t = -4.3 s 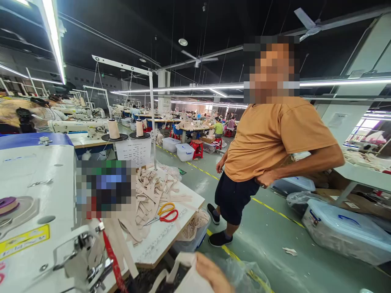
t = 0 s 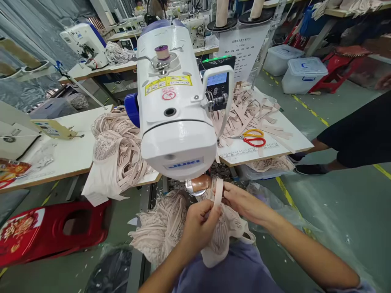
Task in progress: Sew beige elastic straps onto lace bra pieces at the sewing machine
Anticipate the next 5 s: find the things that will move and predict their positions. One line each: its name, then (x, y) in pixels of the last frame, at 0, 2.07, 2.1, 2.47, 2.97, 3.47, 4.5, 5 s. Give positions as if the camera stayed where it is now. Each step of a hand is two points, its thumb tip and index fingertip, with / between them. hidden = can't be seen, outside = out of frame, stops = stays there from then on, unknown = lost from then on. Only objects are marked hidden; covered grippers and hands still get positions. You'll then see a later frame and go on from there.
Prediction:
beige lace bra piece: (225, 226) (204, 209) (204, 209) (207, 206) (208, 199) (206, 200) (211, 193) (213, 195)
left hand: (219, 206)/(216, 224) (197, 191)/(201, 187) (197, 192)/(201, 187) (197, 191)/(201, 188) (191, 193)/(197, 189) (190, 192)/(195, 189) (209, 202)/(207, 186) (207, 201)/(206, 185)
right hand: (222, 190)/(215, 191) (200, 164)/(206, 166) (200, 164)/(206, 166) (200, 166)/(207, 166) (196, 165)/(200, 167) (196, 164)/(195, 164) (199, 163)/(199, 164) unknown

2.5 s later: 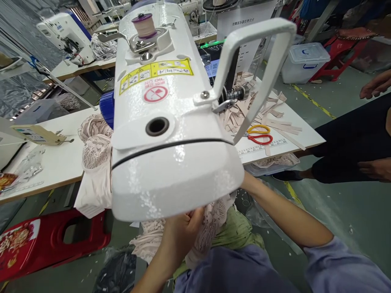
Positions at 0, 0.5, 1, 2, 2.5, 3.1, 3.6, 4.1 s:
beige lace bra piece: (214, 220) (214, 211) (212, 212) (217, 204) (219, 206) (211, 206) (204, 215) (205, 212)
left hand: (201, 202)/(206, 197) (195, 206)/(201, 199) (193, 205)/(199, 199) (216, 214)/(212, 195) (213, 212)/(211, 195) (197, 213)/(192, 199) (186, 198)/(186, 201) (190, 196)/(184, 196)
right hand: (203, 172)/(211, 172) (198, 172)/(203, 174) (198, 170)/(197, 171) (202, 168)/(201, 170) unknown

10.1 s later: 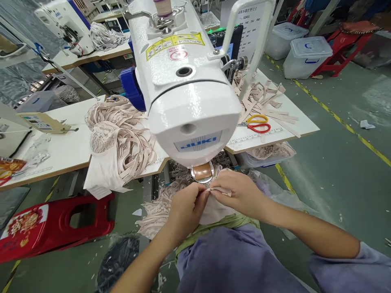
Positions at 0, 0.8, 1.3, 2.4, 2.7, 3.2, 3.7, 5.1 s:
beige lace bra piece: (215, 207) (208, 194) (208, 191) (219, 188) (220, 185) (216, 185) (218, 192) (206, 210)
beige elastic strap: (211, 190) (202, 174) (207, 174) hidden hidden hidden (207, 174) (192, 194)
left hand: (205, 190)/(206, 196) (192, 182)/(200, 174) (192, 180)/(201, 175) (198, 181)/(202, 170) (198, 181)/(202, 169) (196, 181)/(199, 173) (202, 188)/(203, 188) (191, 197)/(197, 200)
right hand: (211, 187)/(210, 192) (209, 174)/(203, 170) (212, 178)/(212, 164) (210, 163)/(198, 158) (212, 163)/(199, 158) (211, 164)/(200, 156) (216, 181)/(218, 186) (195, 194)/(191, 188)

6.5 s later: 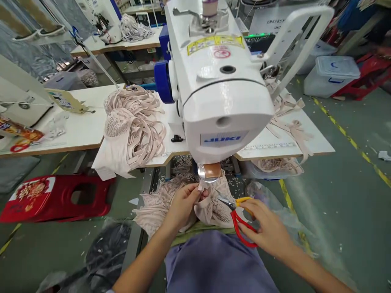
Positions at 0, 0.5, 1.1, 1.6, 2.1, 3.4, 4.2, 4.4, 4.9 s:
red and yellow handled scissors: (238, 212) (230, 206) (227, 207) (233, 212) (222, 208) (264, 133) stops
beige lace bra piece: (214, 207) (212, 208) (211, 210) (213, 208) (211, 209) (231, 213) (223, 184) stops
beige elastic strap: (202, 187) (201, 188) (202, 190) (203, 189) (203, 190) (229, 184) hidden hidden hidden
left hand: (205, 186)/(206, 192) (204, 188)/(206, 196) (204, 188)/(206, 196) (200, 190)/(202, 198) (203, 189)/(203, 200) (222, 197)/(217, 207) (208, 175)/(206, 171) (207, 175)/(206, 171) (205, 177)/(205, 171)
right hand: (244, 221)/(239, 208) (235, 211)/(226, 200) (233, 212)/(226, 201) (237, 212)/(229, 204) (225, 213)/(219, 201) unknown

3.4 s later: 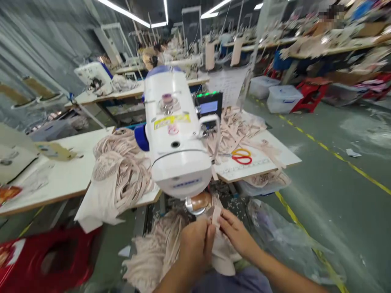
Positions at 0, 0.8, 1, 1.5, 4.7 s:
beige lace bra piece: (223, 248) (211, 216) (212, 218) (211, 218) (233, 253)
left hand: (211, 231)/(210, 245) (195, 210)/(194, 205) (194, 210)/(194, 204) (193, 212)/(194, 205) (226, 239)/(221, 247)

